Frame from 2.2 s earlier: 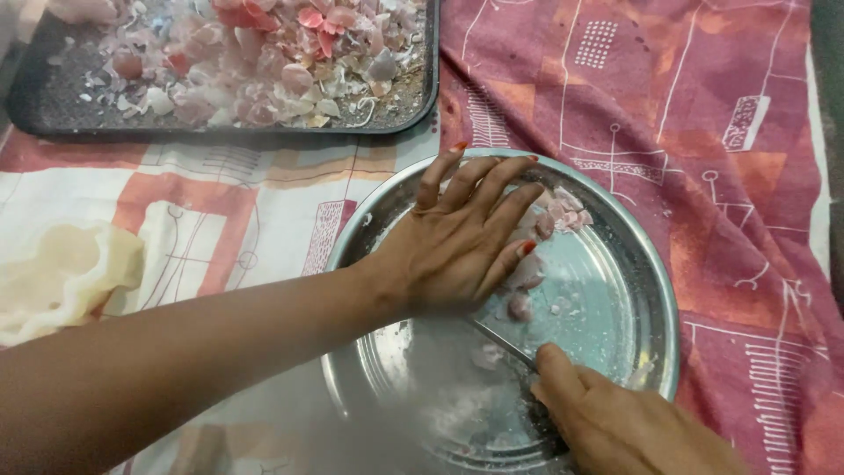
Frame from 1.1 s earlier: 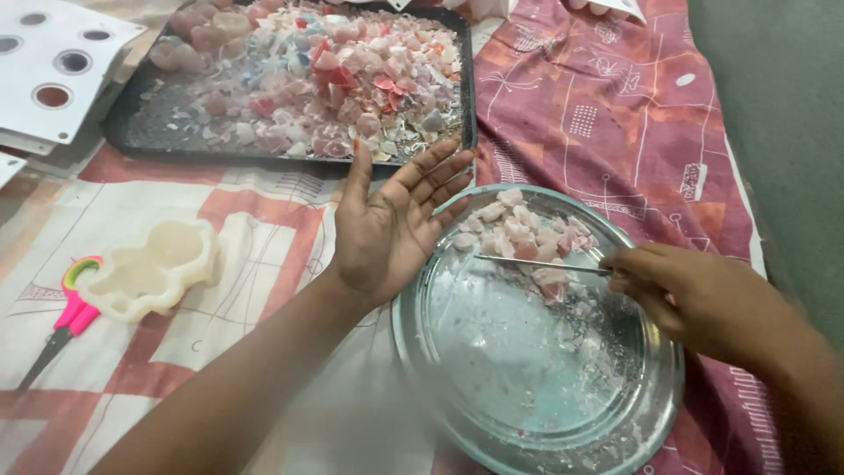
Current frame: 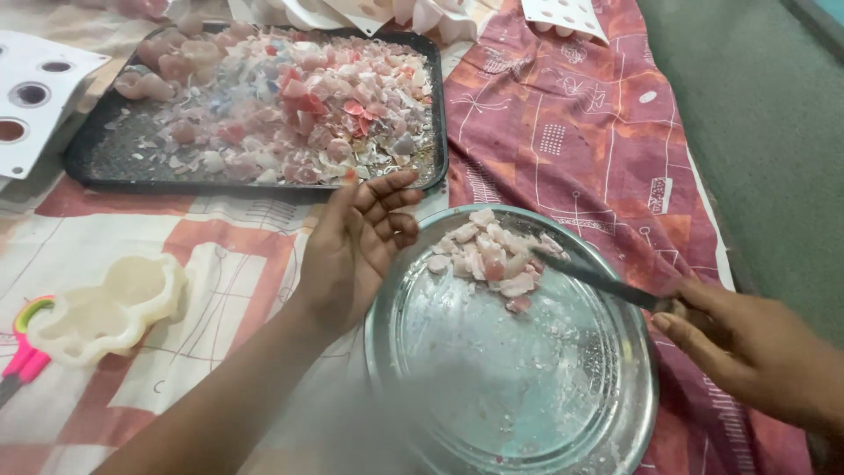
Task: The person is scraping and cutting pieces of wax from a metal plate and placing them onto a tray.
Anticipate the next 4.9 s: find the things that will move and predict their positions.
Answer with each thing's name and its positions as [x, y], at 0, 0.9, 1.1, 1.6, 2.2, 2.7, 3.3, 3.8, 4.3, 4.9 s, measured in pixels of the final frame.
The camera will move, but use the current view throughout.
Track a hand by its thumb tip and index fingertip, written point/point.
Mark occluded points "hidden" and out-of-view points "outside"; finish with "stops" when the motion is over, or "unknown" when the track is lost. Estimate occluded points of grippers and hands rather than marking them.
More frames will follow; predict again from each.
round steel plate: [510, 351] [433, 177] [410, 184] [415, 199] [489, 309] [509, 349] [497, 348] stops
knife with cream handle: [654, 303] [585, 87] [540, 102] [534, 113] [596, 217] [622, 316] [511, 358] [557, 353] [534, 343] [507, 331]
pile of chopped pale pink wax pieces: [491, 255] [387, 122] [354, 136] [339, 96] [339, 96] [339, 96] [339, 96] hidden hidden hidden
left hand: [341, 175]/[404, 181] [259, 147]/[281, 157] [255, 177]/[250, 214] [259, 195]/[276, 220] [339, 262]/[341, 231] [388, 303]/[377, 259] [415, 304]/[388, 251] [400, 307]/[383, 258] [396, 309]/[384, 261] [393, 310]/[391, 262]
right hand: [663, 328]/[672, 326] [565, 120]/[554, 103] [540, 139]/[524, 129] [533, 145]/[521, 138] [588, 240]/[593, 206] [623, 337]/[623, 299] [510, 371]/[505, 338] [551, 376]/[545, 339] [526, 360]/[520, 324] [518, 337]/[499, 302]

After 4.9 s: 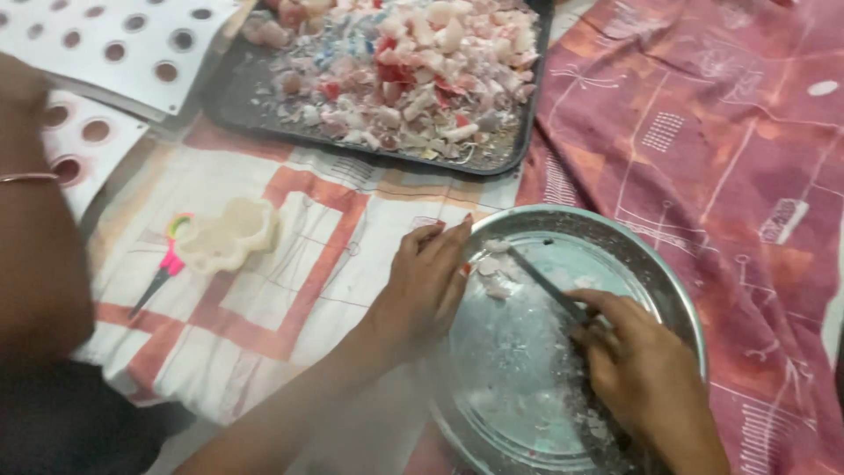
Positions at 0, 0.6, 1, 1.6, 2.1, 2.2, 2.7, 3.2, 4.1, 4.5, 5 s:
knife with cream handle: [583, 321] [658, 374] [575, 372] [553, 369] [555, 378] [559, 378] [575, 368] [585, 174] [584, 191] [617, 212] [658, 344]
left hand: [460, 272]/[466, 222] [456, 269]/[467, 222] [452, 269]/[463, 222] [477, 333]/[459, 281] [488, 321]/[464, 284] [494, 322]/[468, 288] [497, 308]/[481, 268] [467, 134]/[459, 101] [446, 165]/[482, 137] [473, 166]/[462, 170] [482, 314]/[467, 264]
right hand: [594, 331]/[582, 288] [656, 396]/[658, 346] [569, 387]/[574, 338] [538, 386]/[544, 329] [550, 401]/[544, 345] [556, 401]/[546, 340] [572, 391]/[562, 331] [562, 194]/[561, 147] [571, 209]/[576, 162] [596, 224]/[604, 182] [643, 362]/[646, 317]

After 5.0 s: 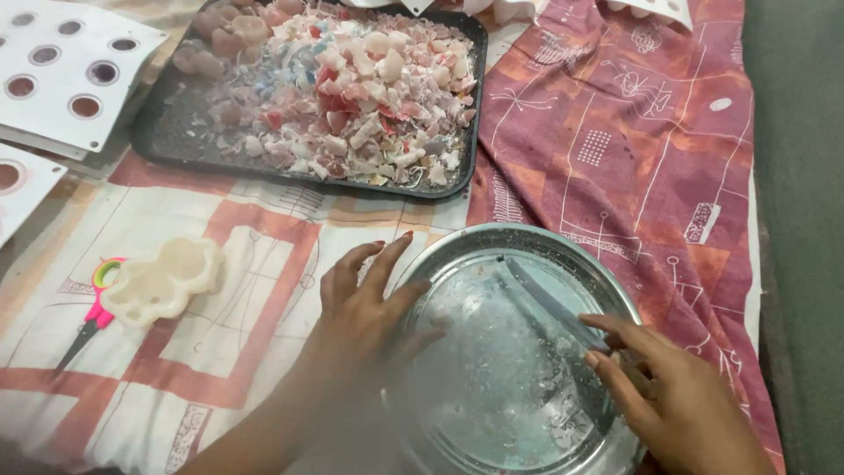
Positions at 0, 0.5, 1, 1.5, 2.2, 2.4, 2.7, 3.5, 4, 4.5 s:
knife with cream handle: [600, 347] [537, 372] [530, 381] [530, 378] [512, 205] [521, 214] [553, 230] [559, 343] [520, 364] [513, 372]
left hand: [439, 333]/[422, 285] [443, 331]/[418, 270] [446, 332]/[433, 282] [446, 316]/[437, 269] [445, 194]/[447, 131] [444, 218]/[441, 143] [450, 222]/[428, 157] [415, 286]/[419, 260] [401, 279]/[418, 257] [402, 281]/[419, 257]
right hand: [589, 365]/[588, 322] [525, 384]/[522, 344] [520, 391]/[514, 351] [523, 393]/[514, 348] [504, 210]/[499, 178] [518, 222]/[516, 194] [541, 233]/[544, 207] [554, 358]/[556, 320] [517, 382]/[512, 338] [510, 387]/[503, 341]

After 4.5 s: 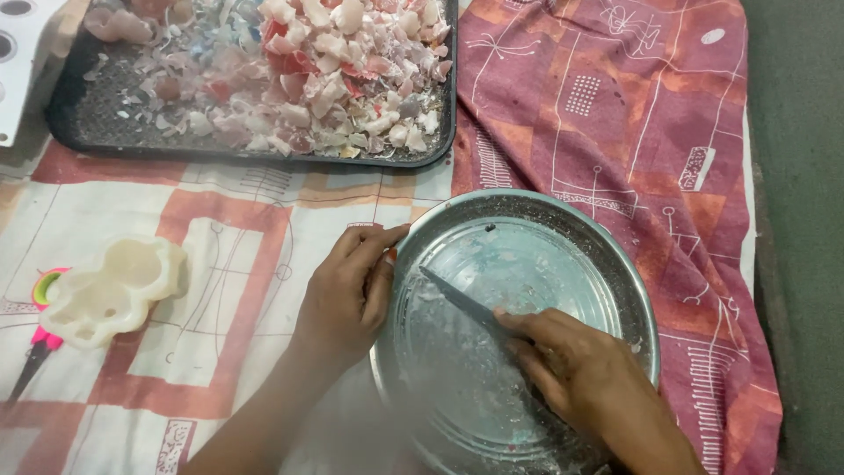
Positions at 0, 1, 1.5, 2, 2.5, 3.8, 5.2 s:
knife with cream handle: [510, 338] [542, 308] [503, 322] [540, 326] [507, 344] [498, 330] [502, 366]
right hand: [509, 353]/[499, 307] [543, 326]/[523, 278] [525, 352]/[495, 307] [543, 343]/[528, 293] [517, 369]/[497, 320] [515, 365]/[482, 323] [500, 390]/[495, 340]

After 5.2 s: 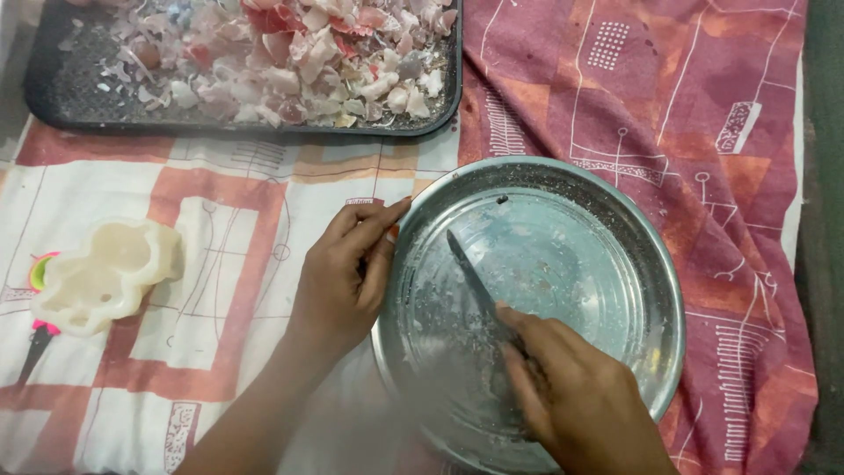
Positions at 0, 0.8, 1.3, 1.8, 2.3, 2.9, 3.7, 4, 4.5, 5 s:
knife with cream handle: [510, 338] [523, 316] [561, 335] [508, 331] [500, 330] [511, 336] [512, 317] [511, 320] [526, 318] [520, 338]
left hand: [386, 235]/[406, 197] [387, 233]/[407, 197] [480, 333]/[433, 223] [489, 335]/[444, 217] [492, 331]/[450, 224] [496, 323]/[435, 214] [504, 323]/[443, 216] [503, 321]/[449, 215] [501, 324]/[436, 212] [512, 350]/[453, 242]
right hand: [509, 362]/[504, 311] [527, 341]/[516, 294] [559, 354]/[558, 303] [495, 339]/[507, 294] [489, 343]/[494, 289] [504, 341]/[499, 291] [502, 327]/[502, 272] [498, 327]/[498, 271] [519, 329]/[511, 278] [516, 352]/[505, 297]

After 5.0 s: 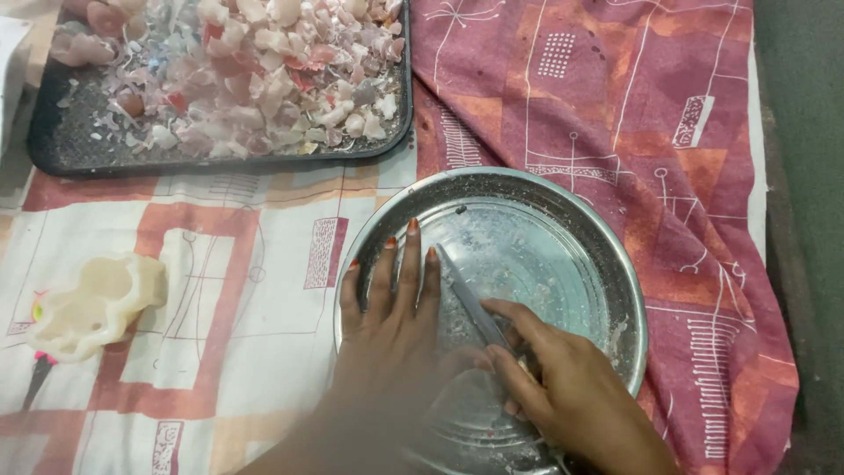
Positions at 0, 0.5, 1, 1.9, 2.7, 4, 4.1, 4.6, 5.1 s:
knife with cream handle: [498, 344] [507, 336] [470, 222] [488, 206] [479, 201] [583, 212] [583, 211] [575, 214] [575, 216]
left hand: [490, 356]/[427, 253] [475, 361]/[412, 241] [426, 248]/[427, 154] [363, 124]/[350, 121] [398, 137]/[406, 124] [360, 101]/[351, 97] [357, 109]/[351, 103] [353, 111]/[353, 96] [369, 118]/[372, 103]
right hand: [494, 359]/[484, 305] [499, 350]/[486, 299] [459, 227]/[447, 183] [474, 211]/[463, 168] [473, 202]/[454, 176] [581, 221]/[575, 180] [580, 221]/[575, 179] [574, 225]/[569, 184] [573, 226]/[569, 184]

